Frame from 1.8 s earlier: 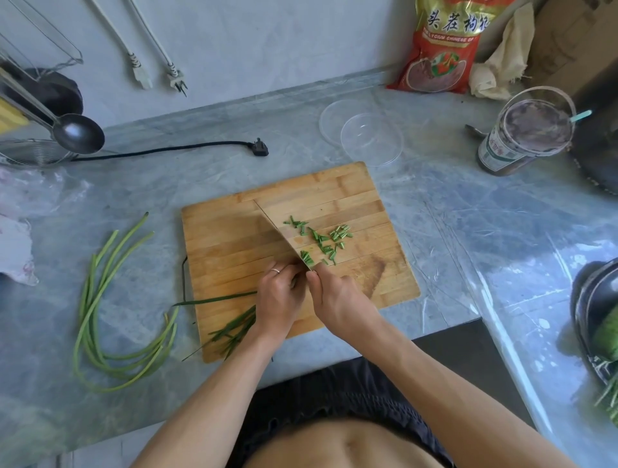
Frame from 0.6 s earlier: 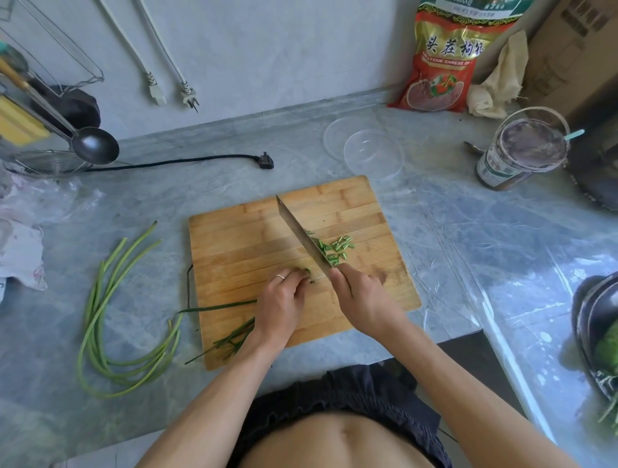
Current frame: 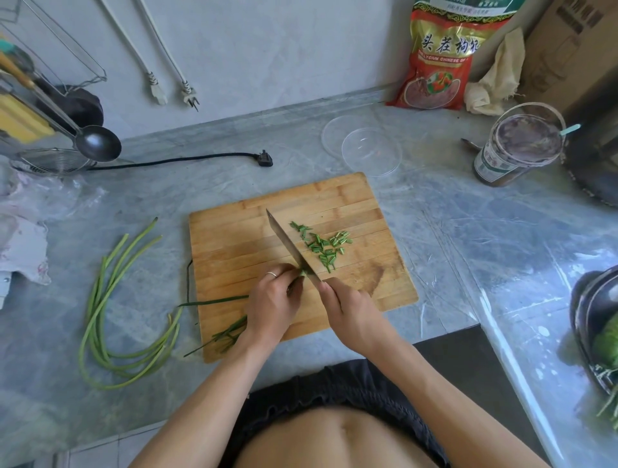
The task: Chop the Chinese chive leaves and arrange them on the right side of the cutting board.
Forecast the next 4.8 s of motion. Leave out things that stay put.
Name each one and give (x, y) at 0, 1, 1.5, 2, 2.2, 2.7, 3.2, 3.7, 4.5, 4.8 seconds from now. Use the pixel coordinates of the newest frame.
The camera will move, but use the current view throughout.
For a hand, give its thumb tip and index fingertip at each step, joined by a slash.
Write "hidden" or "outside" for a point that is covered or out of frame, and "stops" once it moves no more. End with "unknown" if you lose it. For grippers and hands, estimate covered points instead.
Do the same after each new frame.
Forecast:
kitchen cleaver: (294, 249) (286, 252) (283, 238) (297, 235) (306, 229) (307, 238) (298, 250) (288, 255) (275, 246) (288, 243)
bunch of Chinese chive leaves: (243, 322) (246, 322) (248, 320) (247, 324) (248, 320) (247, 319) (261, 305) (247, 319) (245, 325) (245, 324)
right hand: (321, 284)/(333, 305) (314, 284)/(325, 300) (307, 271)/(316, 286) (318, 262)/(325, 283) (330, 262)/(338, 285) (332, 269)/(341, 294) (327, 283)/(339, 306) (320, 288)/(330, 308) (299, 279)/(310, 294) (310, 269)/(313, 286)

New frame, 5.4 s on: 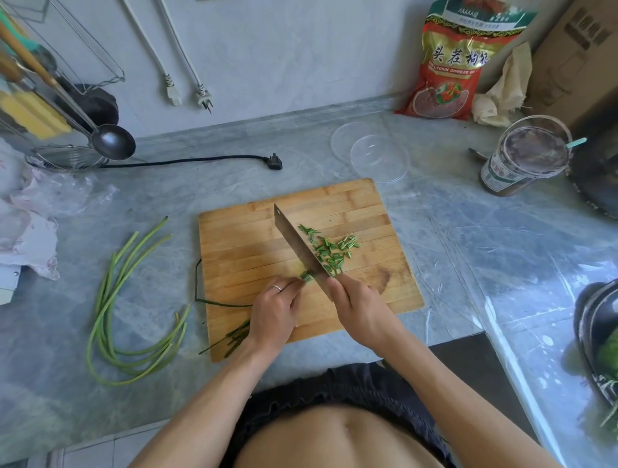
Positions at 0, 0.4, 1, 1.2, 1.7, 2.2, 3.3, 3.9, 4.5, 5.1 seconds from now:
kitchen cleaver: (302, 250) (297, 260) (294, 268) (288, 272) (289, 262) (297, 262) (307, 241) (289, 263) (280, 256) (299, 264)
right hand: (330, 278)/(341, 302) (328, 294)/(339, 317) (324, 299)/(335, 321) (315, 301)/(327, 317) (314, 293)/(323, 305) (323, 294)/(330, 307) (331, 269)/(340, 291) (319, 285)/(333, 305) (308, 285)/(319, 297) (325, 294)/(336, 313)

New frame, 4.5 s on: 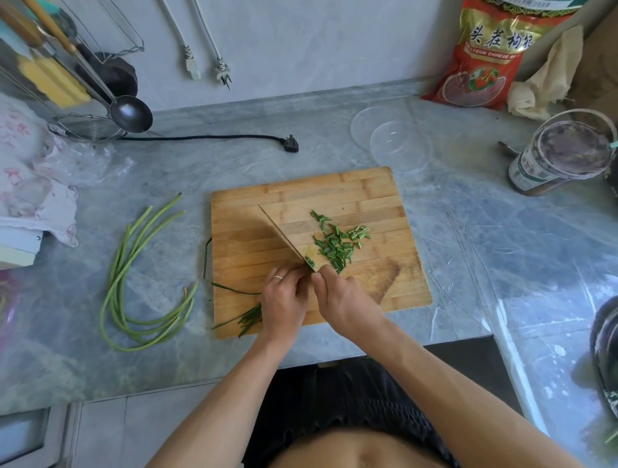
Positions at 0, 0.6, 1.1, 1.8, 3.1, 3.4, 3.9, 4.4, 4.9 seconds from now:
kitchen cleaver: (288, 241) (307, 251) (313, 240) (293, 254) (303, 245) (303, 245) (285, 260) (278, 257) (289, 261)
bunch of Chinese chive leaves: (258, 312) (257, 314) (253, 315) (252, 316) (267, 307) stops
left hand: (303, 278)/(307, 273) (300, 274)/(304, 274) (299, 279)/(301, 272) (299, 277)/(303, 273) (293, 286)/(300, 277) stops
right hand: (313, 273)/(323, 286) (330, 283)/(339, 304) (337, 269)/(346, 289) (319, 284)/(331, 306) (326, 275)/(335, 293) (331, 274)/(341, 296) (316, 288)/(324, 304) (307, 287)/(317, 297) (318, 293)/(328, 304)

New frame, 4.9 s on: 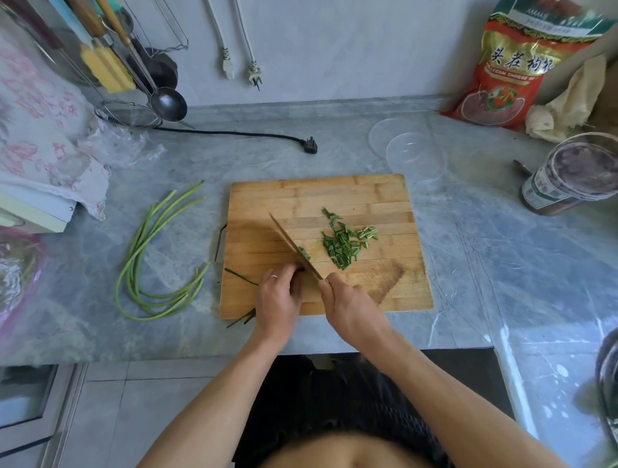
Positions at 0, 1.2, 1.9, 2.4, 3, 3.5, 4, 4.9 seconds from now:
kitchen cleaver: (296, 248) (303, 248) (296, 252) (292, 245) (319, 233) (303, 248) (299, 253) (286, 249)
bunch of Chinese chive leaves: (272, 293) (282, 289) (283, 288) (279, 295) (279, 291) (280, 288) (286, 286) (285, 291)
right hand: (320, 280)/(329, 293) (333, 284)/(342, 303) (324, 284)/(335, 299) (313, 276)/(321, 290) (340, 260)/(346, 281) (329, 283)/(338, 303) (328, 287)/(339, 306) (312, 278)/(321, 287)

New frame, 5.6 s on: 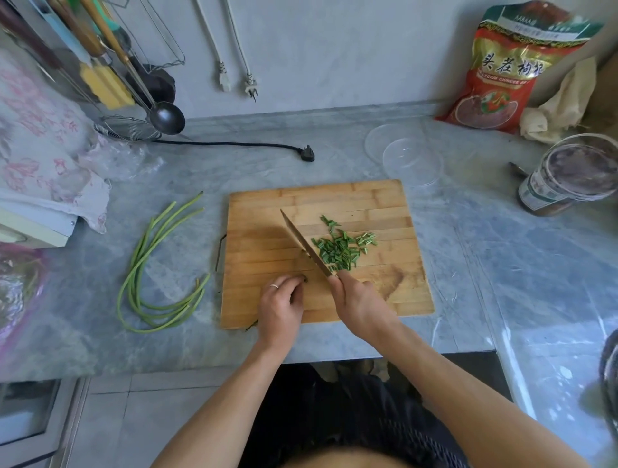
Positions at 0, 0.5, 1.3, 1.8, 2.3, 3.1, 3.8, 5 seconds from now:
kitchen cleaver: (307, 247) (303, 260) (292, 269) (286, 269) (290, 262) (296, 266) (299, 266) (288, 265)
bunch of Chinese chive leaves: (288, 294) (297, 284) (288, 293) (287, 296) (298, 287) (291, 294) (302, 284) (293, 292)
left hand: (298, 288)/(303, 280) (298, 291)/(303, 282) (297, 288)/(295, 283) (298, 289)/(294, 292) (295, 292)/(295, 296) (296, 291)/(297, 293) stops
right hand: (331, 275)/(340, 292) (332, 293)/(343, 312) (323, 298)/(335, 312) (313, 301)/(323, 310) (319, 295)/(327, 309) (324, 289)/(331, 303) (329, 297)/(342, 315) (313, 298)/(323, 308)

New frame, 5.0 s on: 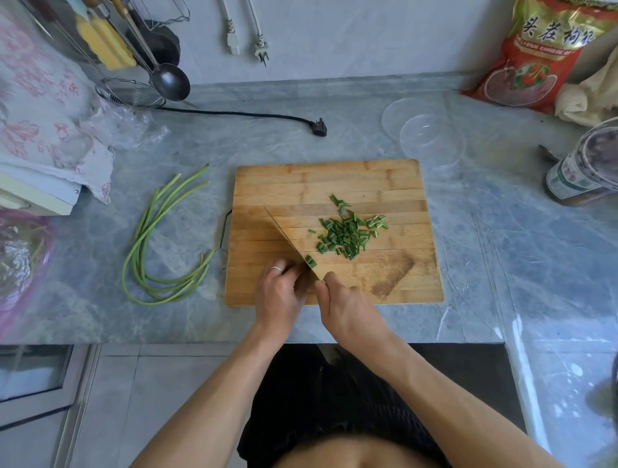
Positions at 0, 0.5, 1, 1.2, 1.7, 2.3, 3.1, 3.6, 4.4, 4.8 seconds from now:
kitchen cleaver: (294, 245) (295, 247) (290, 230) (306, 245) (310, 245) (296, 258) (286, 252) (287, 257) (302, 250) (298, 252)
right hand: (319, 281)/(328, 291) (322, 276)/(326, 294) (309, 262)/(316, 276) (330, 276)/(338, 291) (338, 279)/(349, 300) (327, 289)/(337, 306) (308, 284)/(320, 296) (308, 289)/(323, 300) (332, 282)/(342, 300) (330, 286)/(337, 304)

